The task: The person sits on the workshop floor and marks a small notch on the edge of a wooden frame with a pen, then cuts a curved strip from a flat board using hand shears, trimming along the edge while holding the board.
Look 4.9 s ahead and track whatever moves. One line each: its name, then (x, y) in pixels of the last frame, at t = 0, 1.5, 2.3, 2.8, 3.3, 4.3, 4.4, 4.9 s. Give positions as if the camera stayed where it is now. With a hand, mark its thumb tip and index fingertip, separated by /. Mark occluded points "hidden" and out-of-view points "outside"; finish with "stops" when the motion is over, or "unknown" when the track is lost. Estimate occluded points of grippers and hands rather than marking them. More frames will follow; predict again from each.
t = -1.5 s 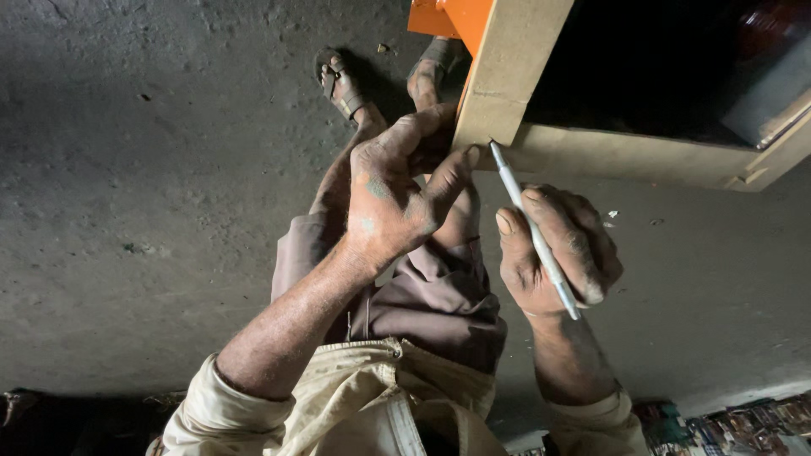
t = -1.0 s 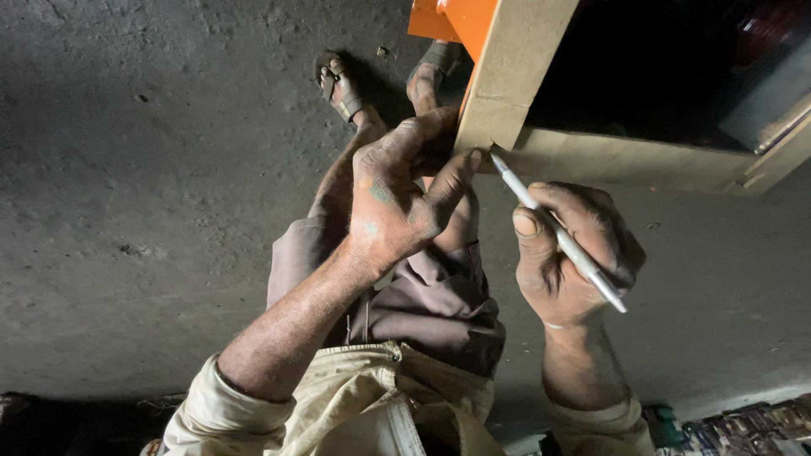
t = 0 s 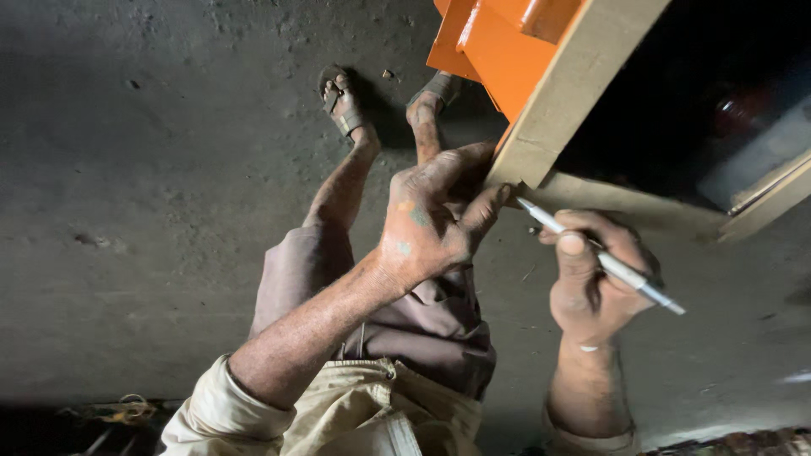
silver pen: (599, 256) (584, 295) (588, 317) (586, 279) (570, 266) (628, 230) stops
left hand: (502, 191)/(492, 154) (510, 306)/(511, 294) (506, 319)/(510, 305) (530, 197)/(508, 133) (524, 201)/(517, 163) (513, 194)/(504, 148) (511, 192)/(504, 144) (514, 188)/(504, 141)
right hand: (567, 233)/(567, 217) (570, 306)/(581, 282) (559, 323)/(576, 305) (561, 264)/(595, 256) (542, 247)/(575, 235) (561, 204)/(574, 198) (562, 202)/(574, 192) (563, 197)/(576, 188)

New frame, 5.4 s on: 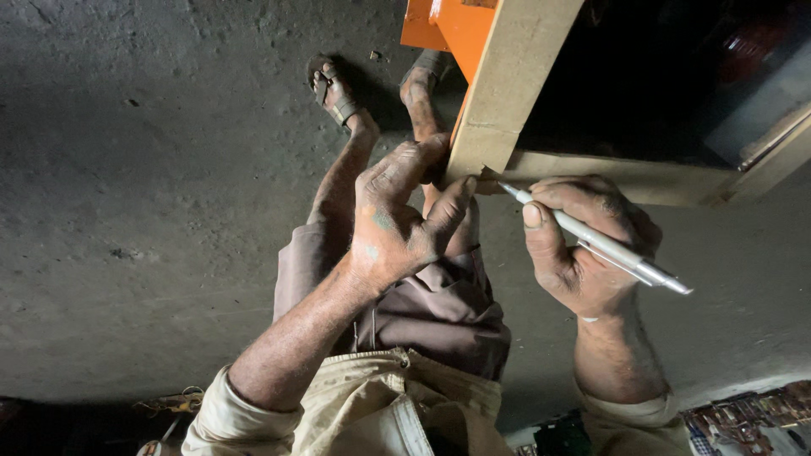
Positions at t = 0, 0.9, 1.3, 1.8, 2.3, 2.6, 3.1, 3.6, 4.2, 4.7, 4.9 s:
silver pen: (593, 238) (508, 302) (566, 280) (561, 265) (547, 260) (542, 262) (550, 266) (564, 266) (611, 225) (629, 292) (581, 300)
left hand: (468, 188)/(452, 138) (478, 190)/(464, 148) (483, 194)/(473, 151) (491, 197)/(477, 155) (489, 200)/(477, 156) (491, 199)/(477, 157) (489, 200)/(476, 154) (488, 200)/(474, 155) (486, 195)/(474, 152) (481, 194)/(478, 157) (483, 196)/(473, 165)
right hand: (529, 200)/(546, 190) (480, 259)/(497, 253) (534, 245)/(554, 234) (535, 229)/(552, 219) (517, 227)/(538, 219) (513, 226)/(530, 218) (526, 225)/(539, 217) (537, 223)/(550, 216) (548, 196)/(562, 184) (583, 244)/(616, 230) (556, 254)/(582, 247)

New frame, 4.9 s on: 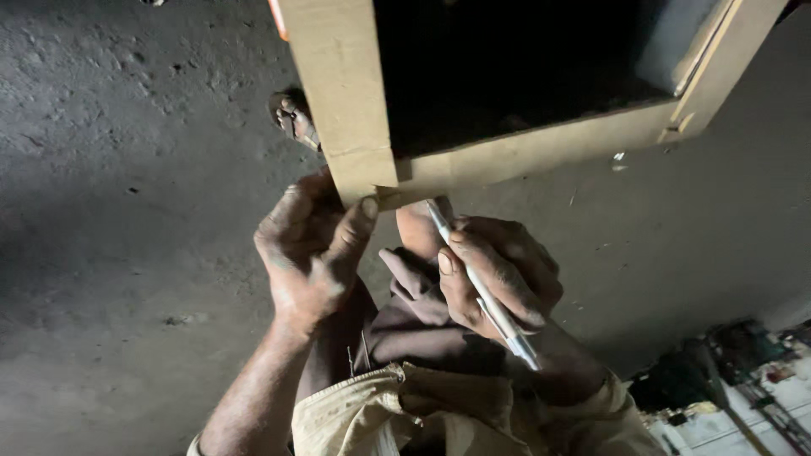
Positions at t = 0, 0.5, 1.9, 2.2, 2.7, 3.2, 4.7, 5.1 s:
silver pen: (482, 285) (491, 285) (691, 307) outside outside outside outside outside
left hand: (367, 204)/(352, 175) (376, 208)/(360, 172) (515, 246)/(498, 217) (708, 151)/(685, 131) (733, 61)/(723, 62) (751, 60)/(746, 60) outside/(774, 33) (809, 31)/(761, 35)
right hand: (450, 242)/(462, 231) (457, 234)/(467, 221) (642, 282)/(661, 274) outside outside outside outside outside

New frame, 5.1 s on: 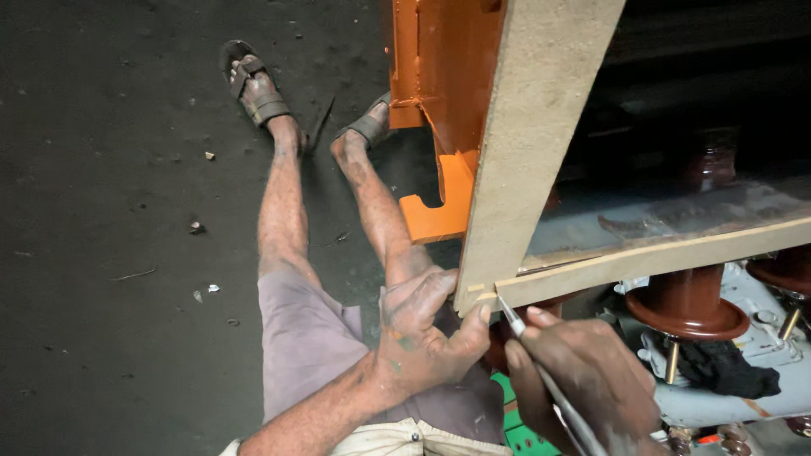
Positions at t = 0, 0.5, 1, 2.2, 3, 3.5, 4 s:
silver pen: (550, 381) (547, 385) (582, 374) (546, 376) (542, 382) (542, 383) (615, 389)
left hand: (483, 305)/(479, 276) (485, 298)/(481, 274) (488, 296)/(483, 269) (496, 293)/(489, 270) (496, 295)/(489, 270) stops
right hand: (513, 333)/(529, 327) (496, 327)/(507, 320) (513, 315)/(528, 310) (508, 310)/(526, 311) (503, 316)/(523, 315) (502, 314)/(518, 315) (551, 329)/(570, 312)

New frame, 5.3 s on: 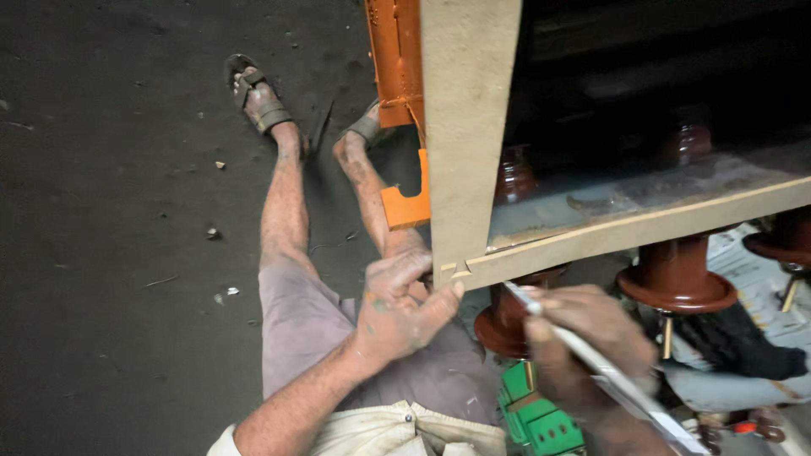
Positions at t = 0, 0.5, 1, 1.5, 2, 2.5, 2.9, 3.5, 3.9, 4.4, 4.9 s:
silver pen: (603, 369) (496, 348) (498, 348) (503, 350) (520, 339) (520, 318) (582, 311) (543, 292) (555, 292) (563, 292) (524, 360)
left hand: (457, 284)/(453, 263) (438, 291)/(440, 271) (443, 286)/(447, 265) (441, 287)/(445, 266) (442, 284)/(445, 265) (438, 283)/(441, 268) (449, 282)/(444, 264) (456, 281)/(459, 266) (457, 282)/(457, 267) (456, 281)/(455, 265) (444, 270)/(440, 256)
right hand: (537, 317)/(552, 305) (459, 305)/(473, 289) (459, 301)/(471, 284) (459, 304)/(469, 288) (462, 293)/(471, 283) (463, 299)/(466, 278) (495, 274)/(497, 262) (468, 274)/(469, 262) (482, 273)/(482, 259) (489, 270)/(492, 255) (490, 318)/(503, 307)

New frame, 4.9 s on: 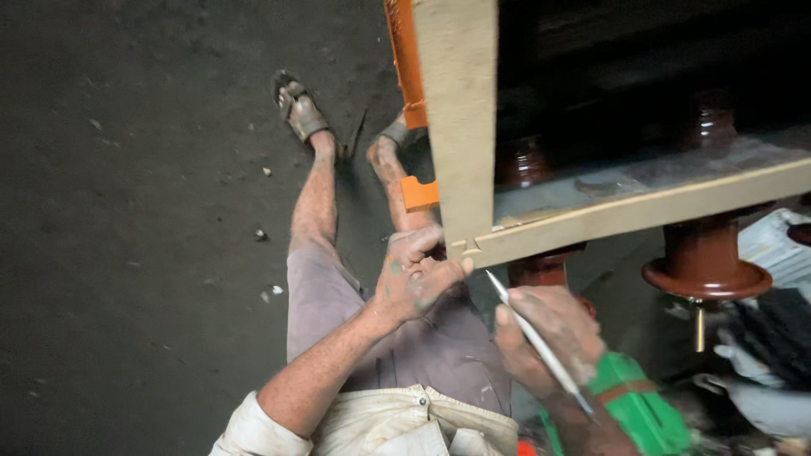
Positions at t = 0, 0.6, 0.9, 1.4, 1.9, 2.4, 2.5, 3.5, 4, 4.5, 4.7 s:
silver pen: (540, 345) (493, 326) (485, 336) (459, 299) (468, 325) outside outside (778, 454) outside outside outside
left hand: (466, 262)/(463, 250) (447, 258)/(450, 248) (442, 260)/(442, 249) (440, 252)/(444, 244) (442, 250)/(446, 238) (438, 222)/(426, 190) (421, 237)/(380, 213) outside outside outside outside
right hand: (508, 305)/(520, 294) (483, 282)/(498, 278) (476, 292)/(490, 289) (450, 252)/(468, 247) (462, 278)/(480, 274) outside outside (782, 429)/(776, 423) outside outside outside

